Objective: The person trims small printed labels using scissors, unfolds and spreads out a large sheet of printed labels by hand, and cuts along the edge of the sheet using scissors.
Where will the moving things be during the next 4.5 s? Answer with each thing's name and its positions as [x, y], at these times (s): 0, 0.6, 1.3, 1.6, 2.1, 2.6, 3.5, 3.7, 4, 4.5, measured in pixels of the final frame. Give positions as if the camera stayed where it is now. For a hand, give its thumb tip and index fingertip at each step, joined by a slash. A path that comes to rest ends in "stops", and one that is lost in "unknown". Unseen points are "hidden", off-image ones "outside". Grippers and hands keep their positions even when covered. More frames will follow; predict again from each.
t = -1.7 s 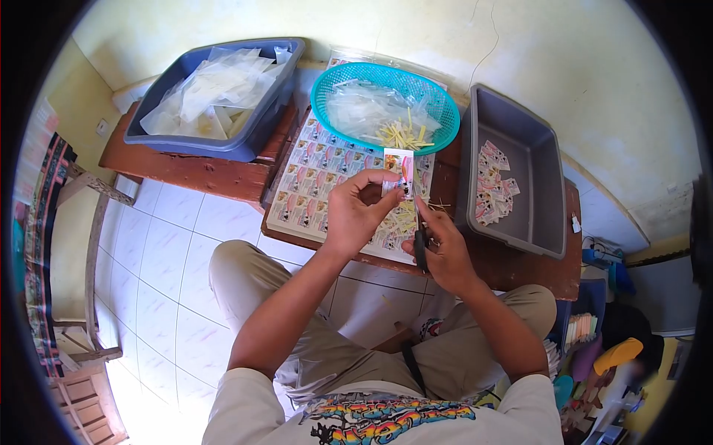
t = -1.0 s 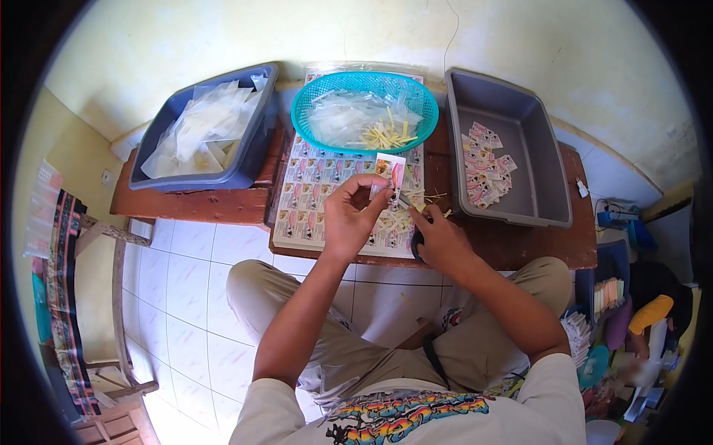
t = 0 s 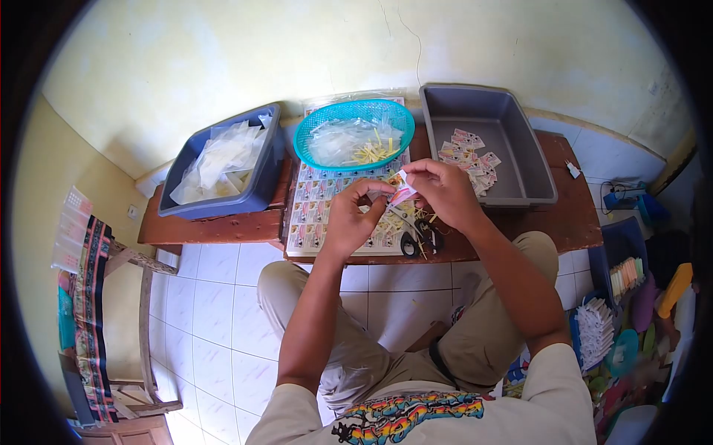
small printed labels: [399, 188] [394, 184] [381, 170] [378, 169] [377, 167] [356, 156] [373, 165] stops
black-handled scissors: [412, 230] [412, 230] [400, 216] [402, 217] [404, 214] [399, 196] stops
left hand: [383, 199]/[390, 189] [395, 202]/[394, 174] [382, 185]/[379, 165] [378, 184]/[374, 165] [376, 181]/[372, 163] [359, 170]/[351, 153] [374, 179]/[371, 161] stops
right hand: [412, 175]/[405, 170] [411, 180]/[407, 165] [404, 218]/[404, 200] [408, 245]/[403, 213] [416, 240]/[407, 204] [398, 229]/[397, 183] [399, 227]/[394, 176] stops

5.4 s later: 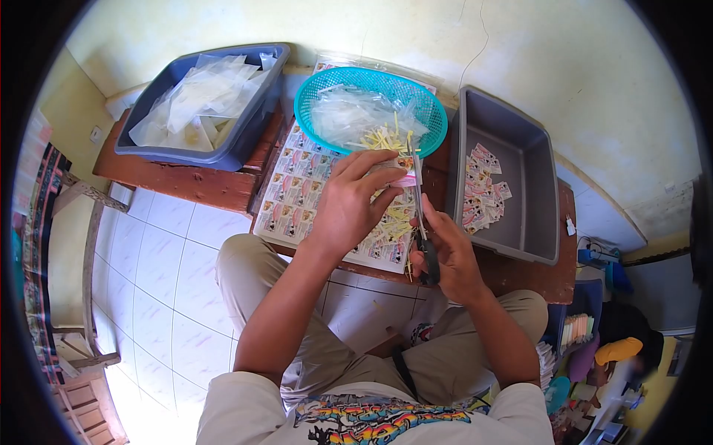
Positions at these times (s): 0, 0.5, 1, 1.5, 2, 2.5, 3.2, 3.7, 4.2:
small printed labels: [401, 174] [401, 173] [400, 173] [399, 173] [397, 174] [405, 175] [405, 180] [428, 193] [471, 208]
black-handled scissors: [421, 224] [421, 224] [421, 223] [420, 224] [410, 234] [401, 234] [399, 233] [409, 243] [409, 243]
left hand: [395, 191]/[400, 171] [396, 190]/[400, 170] [395, 189]/[399, 170] [395, 190]/[399, 171] [394, 189]/[396, 170] [400, 191]/[404, 169] [401, 195]/[407, 170] [426, 209]/[431, 184] [461, 205]/[464, 196]
right hand: [407, 260]/[422, 195] [406, 259]/[420, 197] [407, 256]/[420, 196] [405, 259]/[419, 198] [398, 259]/[408, 206] [404, 260]/[396, 222] [406, 259]/[398, 222] [444, 210]/[442, 193] [480, 207]/[481, 192]

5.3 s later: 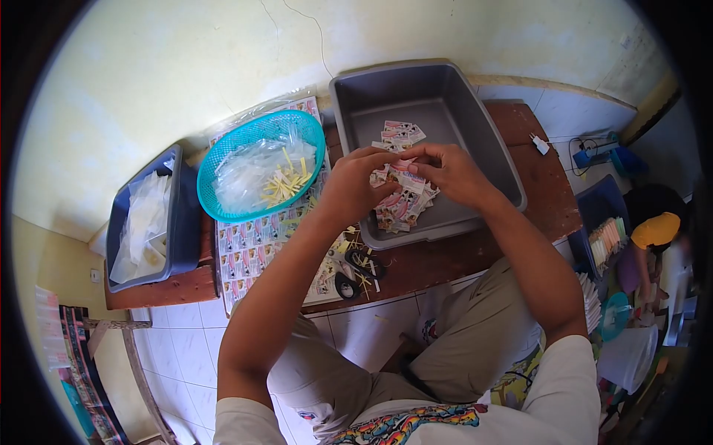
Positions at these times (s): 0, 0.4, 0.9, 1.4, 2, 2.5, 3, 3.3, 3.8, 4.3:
left hand: [397, 187]/[396, 158] [401, 190]/[394, 166] [406, 191]/[399, 166] [402, 182]/[396, 167] [307, 218]/[300, 207] [276, 304]/[269, 291] [272, 314]/[273, 300] [273, 316]/[273, 302] [275, 316]/[272, 305] [274, 318]/[271, 315]
right hand: [408, 168]/[402, 158] [420, 172]/[414, 158] [426, 173]/[420, 156] [425, 172]/[422, 154] [341, 226]/[327, 197] [303, 308]/[293, 294] [306, 310]/[292, 297] [313, 310]/[296, 298] [314, 312]/[300, 301] [308, 315]/[301, 311]

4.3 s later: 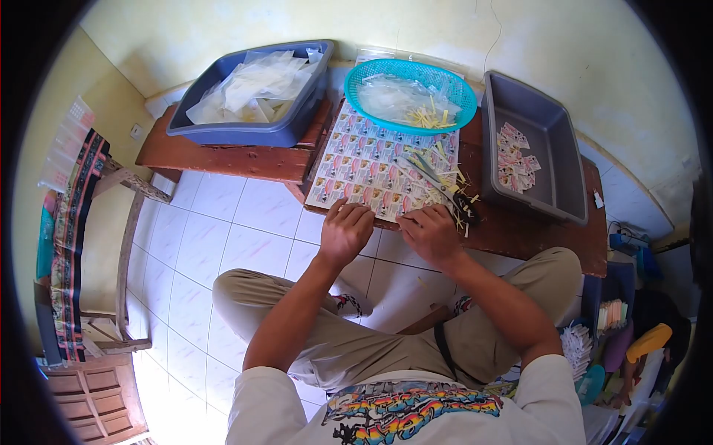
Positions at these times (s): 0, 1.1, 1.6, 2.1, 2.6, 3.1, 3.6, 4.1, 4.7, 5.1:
large sheet of printed labels: [393, 151] [388, 160] [385, 171] [384, 169] [388, 179] [390, 168] [394, 145] [388, 106] [402, 64] [400, 132]
left hand: [369, 219]/[371, 213] [360, 240]/[361, 240] [354, 245]/[360, 242] [355, 246]/[363, 243] [348, 245]/[357, 243] [320, 193]/[338, 194] [307, 97]/[333, 87] outside unknown
right hand: [405, 229]/[402, 221] [407, 252]/[399, 246] [408, 265]/[400, 258] [436, 262]/[429, 252] [457, 263]/[448, 248] [495, 225]/[485, 201] [533, 147]/[523, 115] outside unknown

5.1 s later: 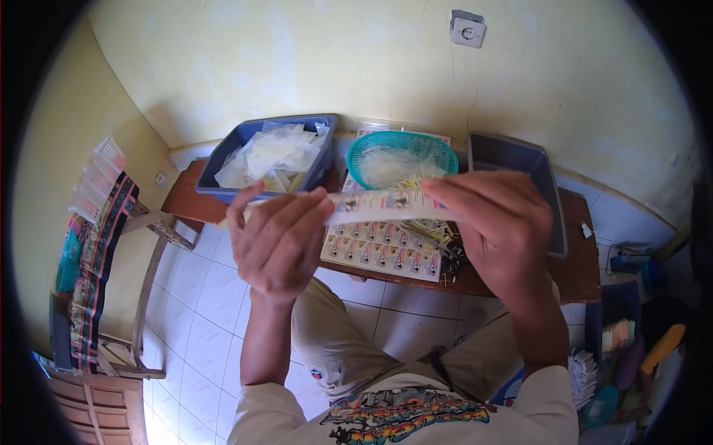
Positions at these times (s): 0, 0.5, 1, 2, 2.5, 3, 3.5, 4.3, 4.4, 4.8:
large sheet of printed labels: [384, 206] [391, 255] [388, 252] [381, 269] [377, 279] [369, 289] [361, 285] [345, 273] [346, 269] [347, 259]
left hand: [318, 208]/[325, 202] [359, 282]/[362, 275] [350, 284]/[357, 278] [318, 299]/[327, 291] [321, 313]/[328, 304] [313, 316]/[310, 308] [299, 309]/[294, 303] [268, 276]/[267, 271] [269, 273]/[269, 266] [272, 266]/[275, 252]
right hand: [456, 199]/[439, 185] [445, 271]/[433, 261] [435, 295]/[430, 269] [411, 262]/[415, 240] [397, 254]/[398, 228] [403, 259]/[410, 234] [408, 258]/[421, 239] [396, 246]/[405, 225] [392, 245]/[400, 222] [394, 240]/[399, 217]

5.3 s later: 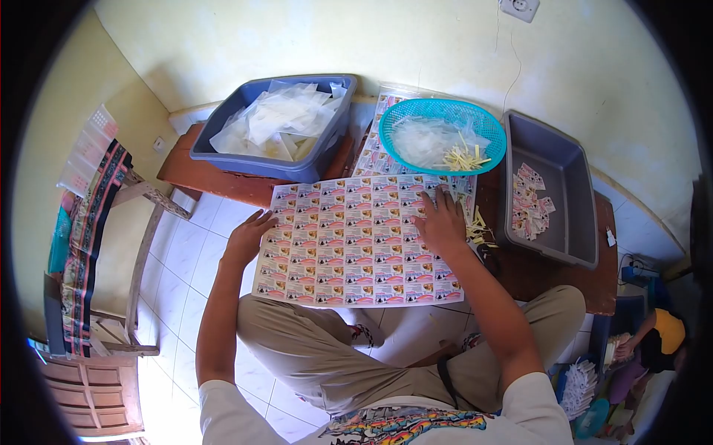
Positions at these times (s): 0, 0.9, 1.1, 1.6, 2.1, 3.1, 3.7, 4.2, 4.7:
black-handled scissors: [486, 254] [486, 254] [486, 254] [486, 254] [486, 254] [486, 254] [486, 254] [469, 239] [467, 242]
left hand: [271, 236]/[276, 220] [343, 224]/[328, 200] [343, 223]/[327, 199] [389, 229]/[377, 203] [393, 236]/[379, 208] [400, 234]/[391, 212] [397, 233]/[380, 213] [398, 233]/[377, 210] [404, 243]/[386, 213]
right hand: [415, 219]/[425, 192] [415, 213]/[425, 187] [414, 210]/[423, 185] [419, 214]/[426, 191] [448, 181]/[439, 164] [432, 232]/[430, 211] [424, 235]/[418, 216] [476, 261]/[472, 238] [471, 268]/[473, 236]

